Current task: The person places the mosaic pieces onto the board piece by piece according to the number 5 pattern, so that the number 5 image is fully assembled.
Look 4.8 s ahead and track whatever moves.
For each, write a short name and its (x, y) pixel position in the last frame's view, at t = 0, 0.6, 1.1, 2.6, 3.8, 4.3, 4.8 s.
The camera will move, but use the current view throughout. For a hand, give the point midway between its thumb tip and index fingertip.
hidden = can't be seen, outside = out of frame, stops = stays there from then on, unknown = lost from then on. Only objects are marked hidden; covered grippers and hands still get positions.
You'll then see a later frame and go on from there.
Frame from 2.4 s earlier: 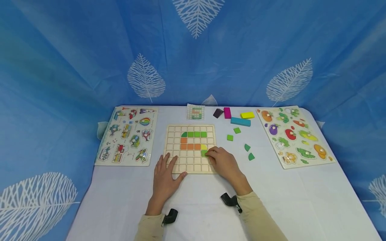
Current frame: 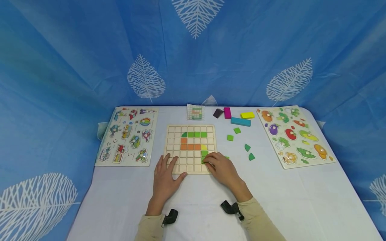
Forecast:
dark green quarter-circle tile: (252, 157) (252, 157) hidden (246, 156) (233, 157) (208, 166) (205, 168)
right hand: (205, 164) (206, 164) (235, 157) (247, 156) (233, 156) (208, 166) (205, 168)

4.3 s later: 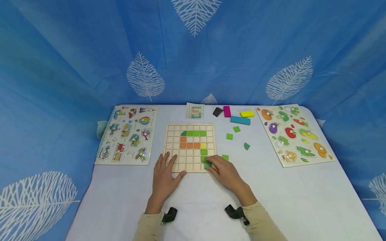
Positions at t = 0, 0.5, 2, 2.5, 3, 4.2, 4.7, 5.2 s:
light green square tile: (226, 157) (226, 157) (220, 159) (199, 166) stops
right hand: (207, 165) (204, 167) (220, 162) (200, 169) (197, 170) (243, 148) (235, 139) (231, 140)

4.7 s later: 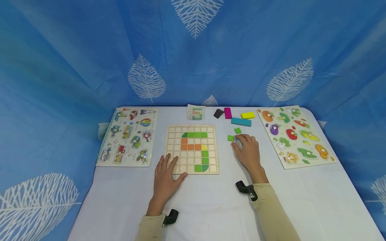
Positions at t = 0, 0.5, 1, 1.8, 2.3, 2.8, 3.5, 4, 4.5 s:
light green square tile: (231, 138) (228, 140) (218, 147) (191, 168) stops
dark green quarter-circle tile: (247, 148) (247, 148) (247, 148) (247, 148) (247, 148) (247, 148) (247, 150) (245, 151) (229, 154)
right hand: (236, 140) (232, 142) (220, 149) (191, 171) (199, 169) (250, 150) (250, 152) (248, 152) (231, 156)

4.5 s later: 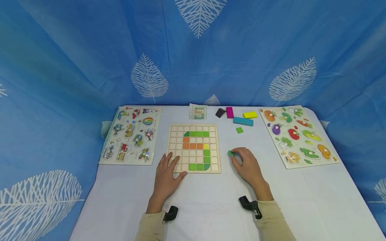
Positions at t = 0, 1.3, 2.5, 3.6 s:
light green square tile: (239, 130) (239, 130) (240, 130) (185, 159)
dark green quarter-circle tile: (231, 153) (185, 166) stops
right hand: (233, 155) (187, 170) (243, 131) (185, 163)

